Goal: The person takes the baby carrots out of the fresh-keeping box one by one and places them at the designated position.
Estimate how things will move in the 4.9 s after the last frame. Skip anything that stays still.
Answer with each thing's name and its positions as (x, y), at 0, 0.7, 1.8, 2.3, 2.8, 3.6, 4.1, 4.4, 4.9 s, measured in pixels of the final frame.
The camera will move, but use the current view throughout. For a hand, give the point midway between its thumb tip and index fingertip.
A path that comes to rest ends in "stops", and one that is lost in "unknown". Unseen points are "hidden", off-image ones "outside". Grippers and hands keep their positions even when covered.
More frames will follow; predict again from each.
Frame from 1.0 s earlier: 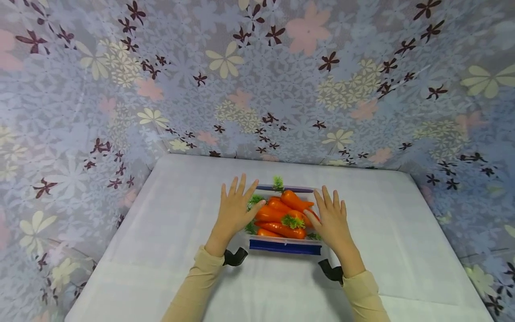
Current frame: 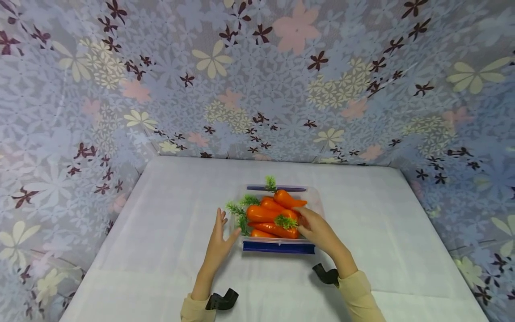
orange carrot with green top: (291, 216) (293, 217) (307, 202) (331, 201) (336, 211) (334, 222) (332, 223) (331, 225) (337, 228)
left hand: (238, 216) (247, 224) stops
right hand: (300, 216) (296, 218) (311, 203) (336, 200) (341, 210) (340, 221) (339, 221) (343, 217) (333, 206)

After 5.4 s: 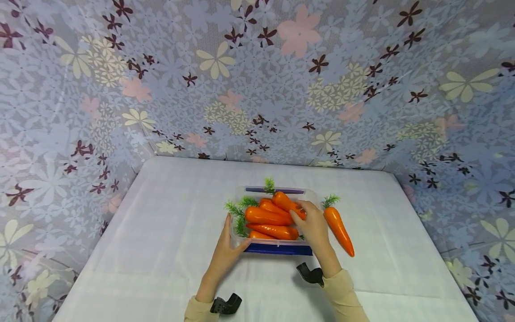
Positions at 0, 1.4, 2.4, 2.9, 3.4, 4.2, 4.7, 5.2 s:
orange carrot with green top: (266, 216) (266, 216) (271, 210) (293, 200) (319, 199) (346, 207) (354, 213) (358, 218)
right hand: (298, 206) (280, 218) (284, 214) (305, 205) (328, 205) (355, 215) (363, 222) (365, 227)

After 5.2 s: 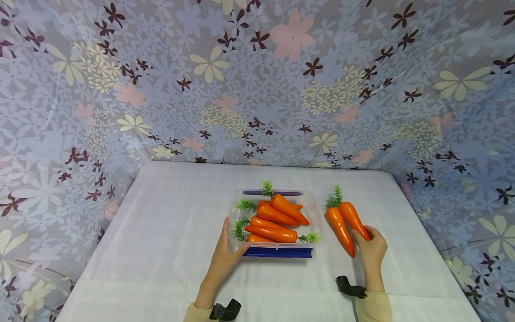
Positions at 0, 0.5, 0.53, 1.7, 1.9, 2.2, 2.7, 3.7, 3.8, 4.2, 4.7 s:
right hand: (363, 227) (362, 231) (362, 231) (355, 217) (344, 213) (326, 208) (297, 212) (288, 225) (287, 227) (286, 232) (286, 231)

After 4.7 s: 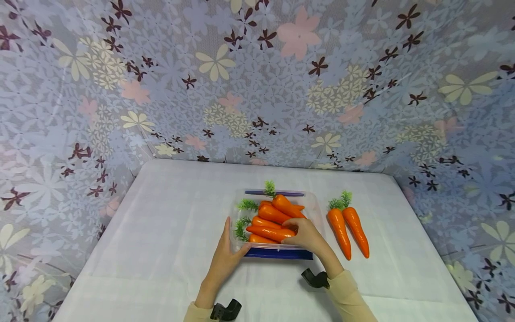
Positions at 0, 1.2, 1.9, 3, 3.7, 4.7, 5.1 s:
orange carrot with green top: (274, 233) (293, 204) (334, 197) (361, 211) (370, 223) (369, 229) (370, 231)
right hand: (288, 232) (306, 208) (344, 202) (371, 216) (380, 228) (378, 233) (377, 226)

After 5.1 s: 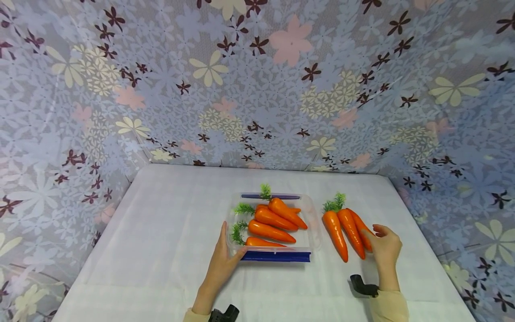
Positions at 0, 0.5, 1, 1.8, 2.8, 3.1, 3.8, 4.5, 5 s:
orange carrot with green top: (286, 212) (286, 212) (286, 212) (284, 211) (284, 212) (284, 214) (283, 209) (288, 203) (306, 203)
right hand: (373, 227) (348, 212) (312, 206) (295, 206) (292, 212) (291, 214) (290, 209) (297, 203) (313, 204)

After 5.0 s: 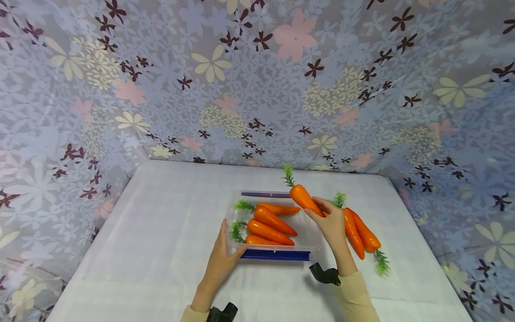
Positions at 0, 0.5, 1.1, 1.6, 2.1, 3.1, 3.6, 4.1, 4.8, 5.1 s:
orange carrot with green top: (307, 201) (335, 204) (362, 214) (373, 219) (371, 224) (370, 228) (370, 232) stops
right hand: (314, 203) (342, 205) (370, 215) (379, 219) (378, 224) (377, 228) (358, 213) (317, 206) (288, 207) (287, 211)

